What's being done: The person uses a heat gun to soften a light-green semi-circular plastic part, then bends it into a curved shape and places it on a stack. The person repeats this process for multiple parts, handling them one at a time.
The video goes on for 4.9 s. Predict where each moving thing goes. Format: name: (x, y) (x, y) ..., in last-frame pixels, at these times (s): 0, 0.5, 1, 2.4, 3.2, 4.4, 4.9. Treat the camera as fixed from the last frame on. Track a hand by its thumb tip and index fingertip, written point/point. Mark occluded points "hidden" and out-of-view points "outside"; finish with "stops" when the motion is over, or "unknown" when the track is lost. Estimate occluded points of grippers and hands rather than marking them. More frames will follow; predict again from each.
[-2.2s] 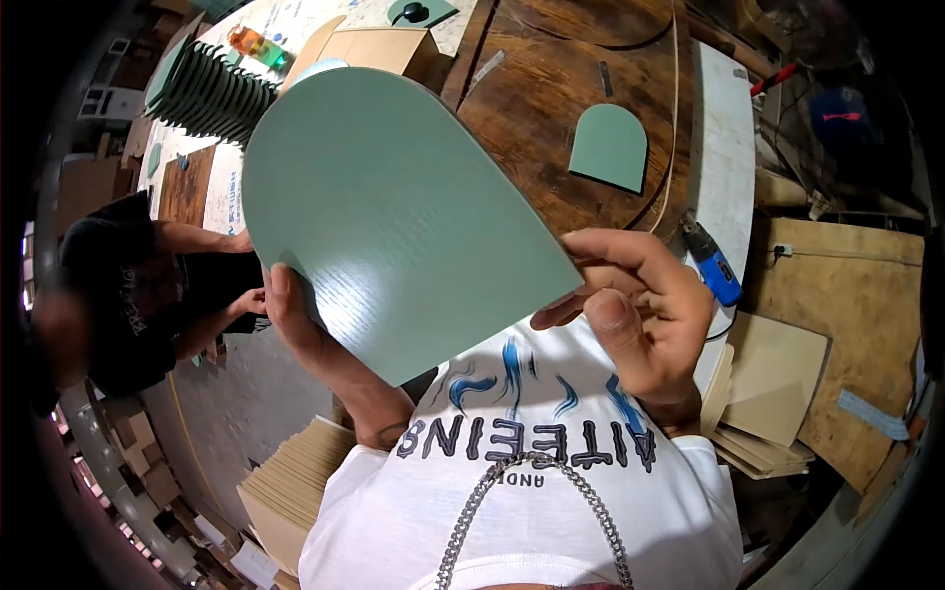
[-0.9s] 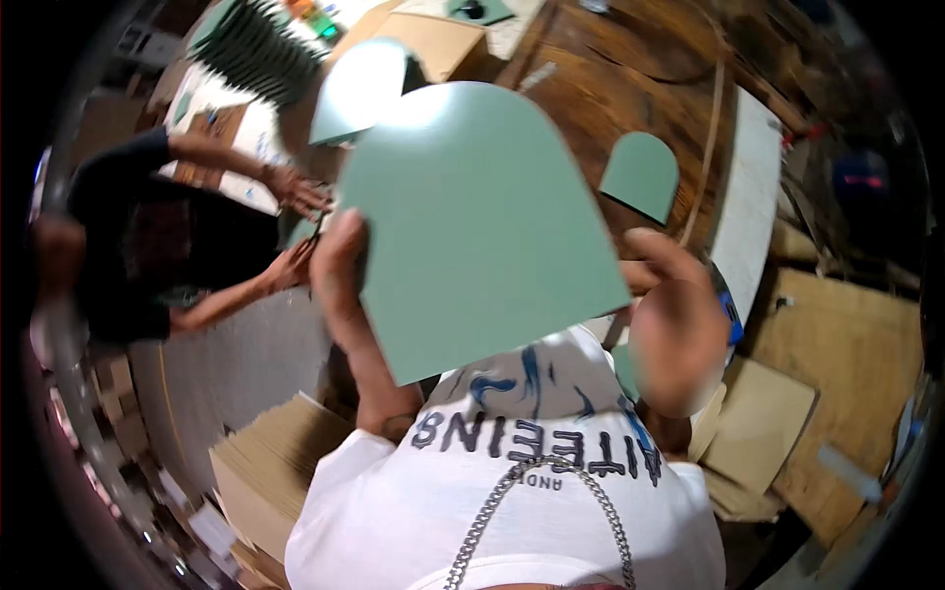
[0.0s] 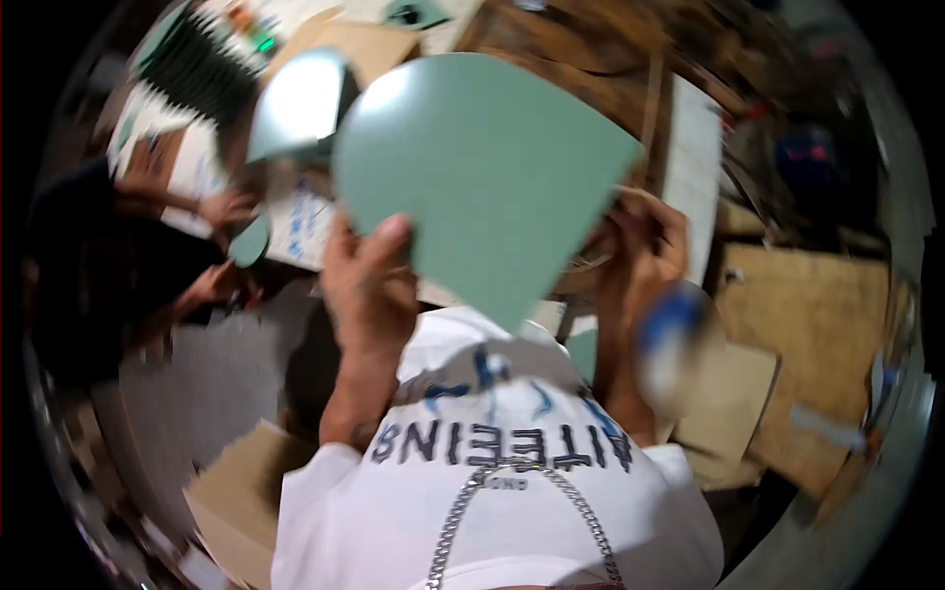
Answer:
green arch-shaped panel: (480, 174) (458, 194) (347, 110) (392, 136) (388, 115) stops
blue and black heat gun: (670, 289) (667, 289) (733, 299) (796, 320) hidden hidden hidden
left hand: (390, 223)/(379, 186) (385, 243)/(421, 206) (332, 207)/(409, 180) (443, 289)/(537, 224) (396, 255)/(515, 198) (359, 285)/(503, 193) (354, 277)/(499, 172)
right hand: (642, 208)/(640, 203) (651, 306)/(663, 317) (712, 307)/(703, 319) (776, 341)/(785, 344) unknown

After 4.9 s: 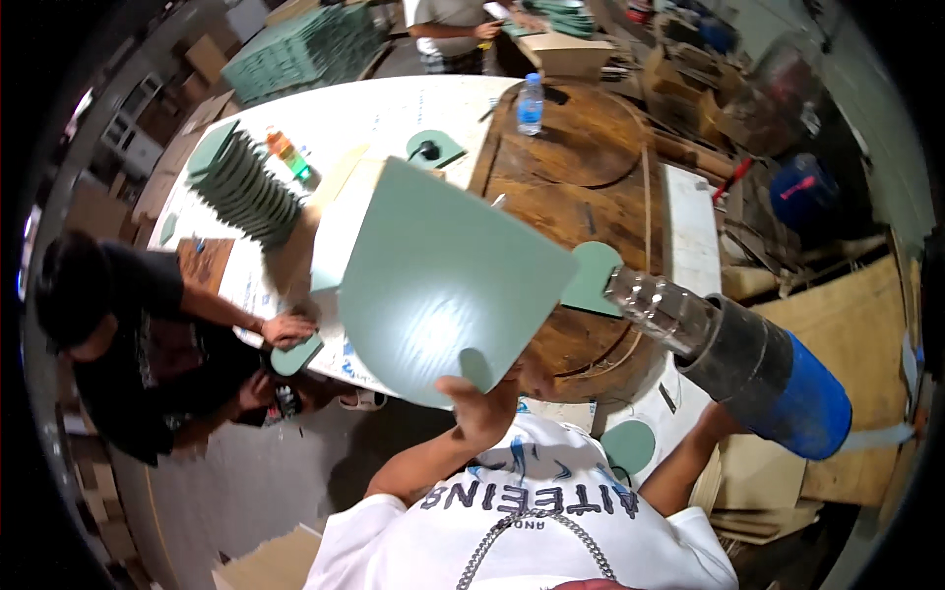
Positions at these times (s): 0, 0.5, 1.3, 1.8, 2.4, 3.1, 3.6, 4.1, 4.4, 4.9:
green arch-shaped panel: (446, 277) (456, 286) (440, 292) (437, 285) (467, 275) (476, 283) (469, 288) (454, 294) (500, 307) (502, 317)
blue and black heat gun: hidden hidden (743, 375) (740, 379) (757, 347) (774, 342) (744, 379) (762, 312) (706, 345) (698, 344)
left hand: (433, 391)/(523, 309) (460, 375)/(521, 375) (456, 381)/(515, 380) (435, 374)/(507, 376) (491, 367)/(539, 371) (486, 373)/(548, 386) (466, 381)/(530, 378) (487, 357)/(515, 366) (511, 351)/(522, 372) (491, 336)/(516, 359)

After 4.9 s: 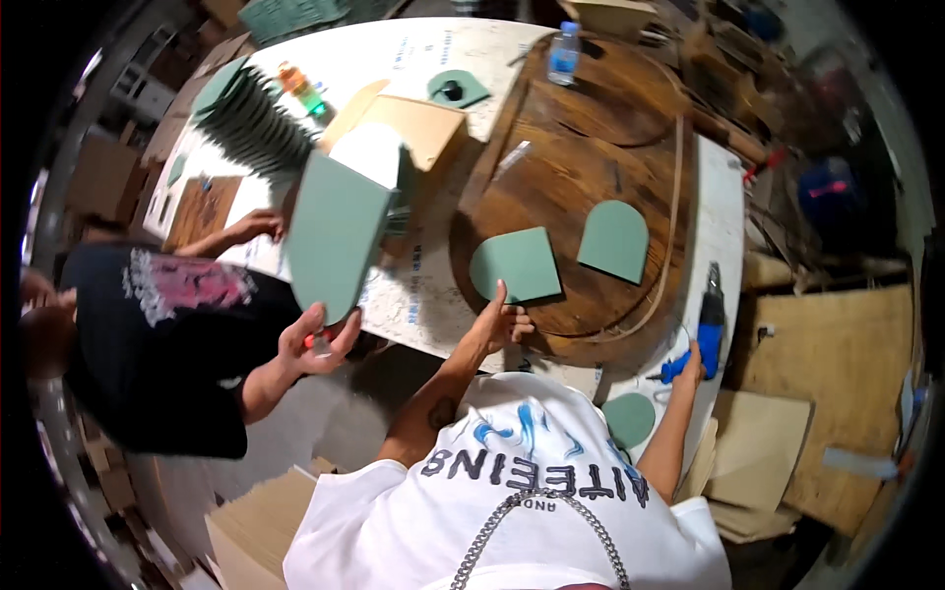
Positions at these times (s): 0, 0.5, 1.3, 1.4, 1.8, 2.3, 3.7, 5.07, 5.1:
green arch-shaped panel: (335, 233) (335, 233) (335, 233) (296, 262) (364, 232) (468, 233) (462, 235) (462, 219) (463, 218)
blue and black heat gun: (710, 324) (733, 338) (738, 329) (747, 330) (789, 343) (768, 411) (789, 372) (750, 386) (746, 386)
left hand: (502, 284)/(525, 311) (321, 283)/(352, 280) (308, 315)/(336, 265) (308, 298)/(345, 263) (387, 287)/(457, 256) (461, 335)/(560, 278) (498, 343)/(594, 317) (458, 315)/(545, 319) (459, 315)/(546, 319)
right hand: (694, 340)/(689, 350) (715, 349)/(706, 358) (717, 342)/(706, 353) (723, 342)/(713, 350) (766, 357)/(777, 359) (768, 389)/(781, 395) (763, 353)/(785, 354) (755, 409)/(776, 393) (757, 410)/(777, 393)

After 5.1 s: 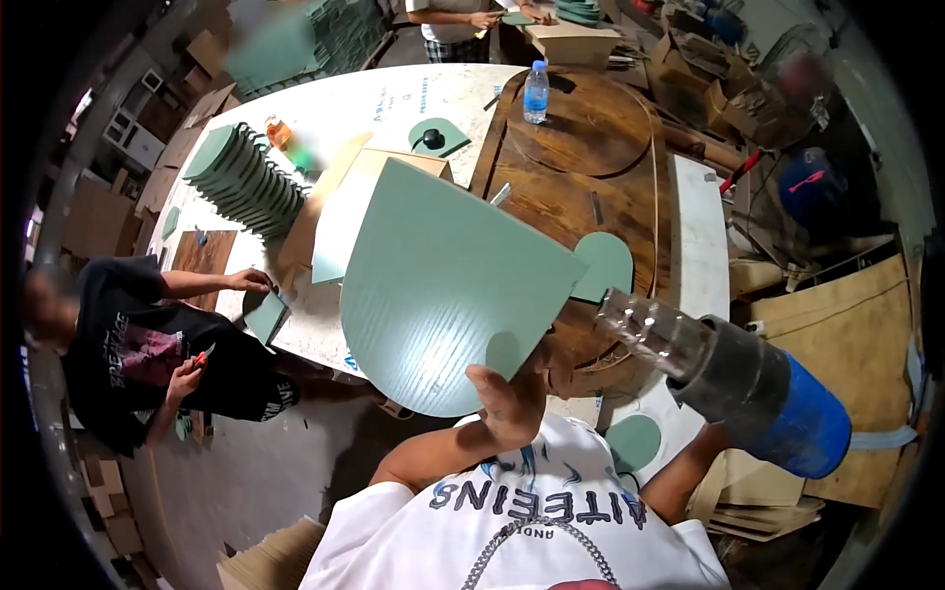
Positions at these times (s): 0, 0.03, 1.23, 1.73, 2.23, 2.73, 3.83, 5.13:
green arch-shaped panel: (452, 285) (453, 284) (460, 282) (452, 288) (470, 280) (469, 296) (420, 360) (427, 353)
blue and black heat gun: (750, 391) (746, 392) (752, 372) (761, 360) (738, 327) (698, 332) hidden (656, 379)
left hand: (458, 374)/(539, 366) (458, 374)/(540, 366) (445, 370)/(532, 363) (460, 371)/(539, 357) (507, 319)/(545, 315) (516, 335)/(530, 307) (377, 384)/(414, 354) (384, 360)/(405, 343)
right hand: (758, 412)/(777, 393) (760, 413)/(778, 393) (782, 428)/(783, 390) (773, 396)/(782, 378) (715, 320)/(719, 317) (674, 330)/(681, 326) (507, 392)/(525, 308) (510, 406)/(527, 340)

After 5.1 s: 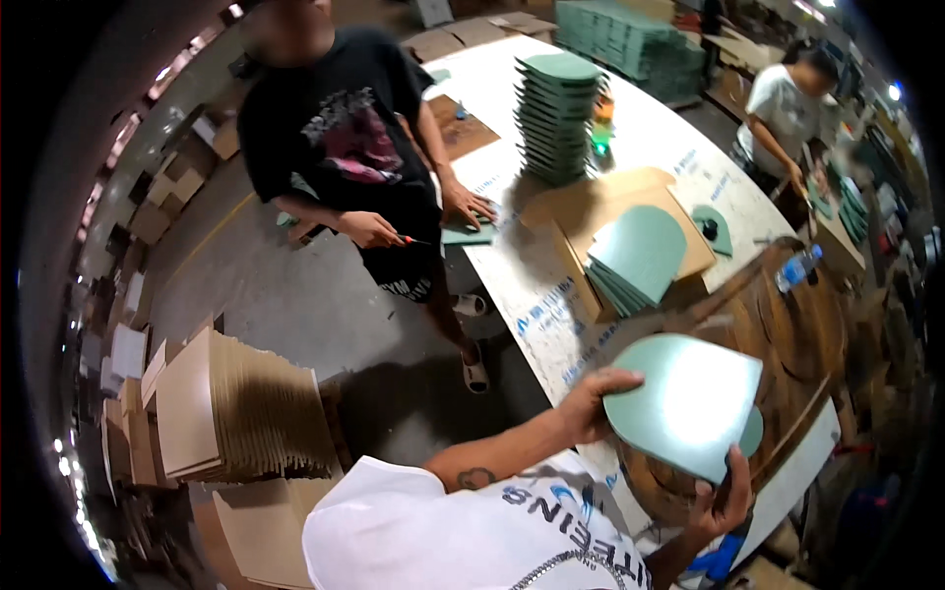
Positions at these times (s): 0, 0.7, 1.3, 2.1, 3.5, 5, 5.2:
green arch-shaped panel: (685, 403) (683, 380) (686, 386) (678, 380) (737, 408) (745, 413) (734, 409)
left hand: (632, 374)/(649, 375) (602, 356)/(630, 346) (604, 360)/(630, 350) (619, 356)/(633, 346) (688, 373)/(677, 391) (643, 360)/(644, 380) (650, 361)/(650, 364)
right hand: (693, 481)/(737, 447) (689, 463)/(738, 434) (699, 475)/(733, 453) (752, 471)/(752, 450) (756, 447)/(752, 443) (750, 464)/(759, 443) (755, 449)/(750, 416)

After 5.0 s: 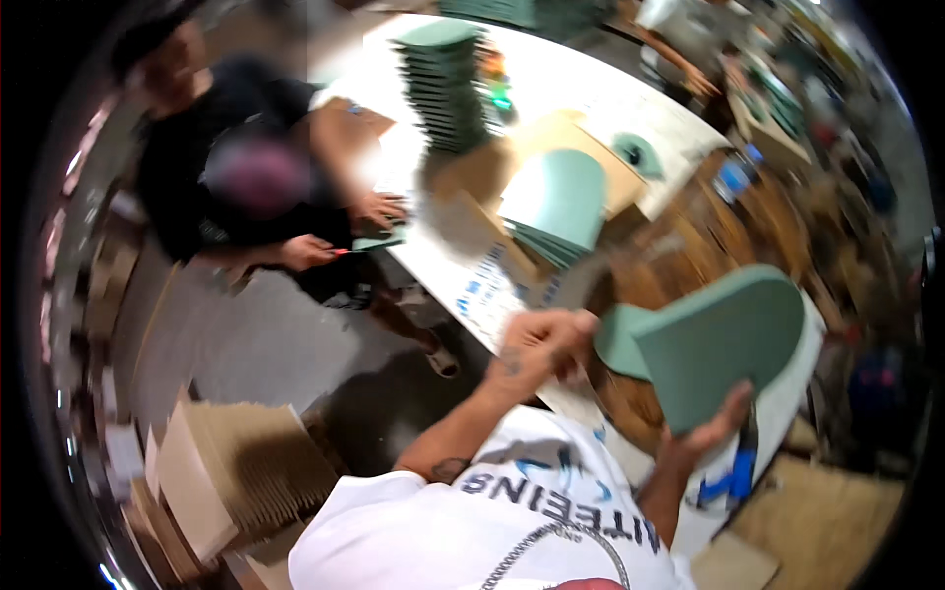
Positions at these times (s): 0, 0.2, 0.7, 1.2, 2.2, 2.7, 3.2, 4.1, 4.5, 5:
green arch-shaped panel: (719, 347) (705, 346) (718, 355) (692, 365) (701, 382) (690, 377) (699, 400) (577, 347) (487, 357) (497, 351)
left hand: (588, 324)/(595, 343) (595, 325)/(597, 326) (644, 375)/(662, 334) (637, 380)/(657, 355) (632, 383)/(646, 343) (624, 341)/(631, 323) (524, 343)/(519, 351) (495, 279)/(537, 298) (423, 244)/(469, 292) (421, 241)/(485, 290)
right hand: (737, 401)/(741, 373) (738, 385)/(725, 349) (738, 394)/(718, 355) (719, 389)/(690, 357) (682, 422)/(670, 386) (668, 412)/(677, 372) (709, 414)/(704, 401) (588, 386)/(604, 353) (565, 405)/(578, 369) (549, 400)/(554, 387)

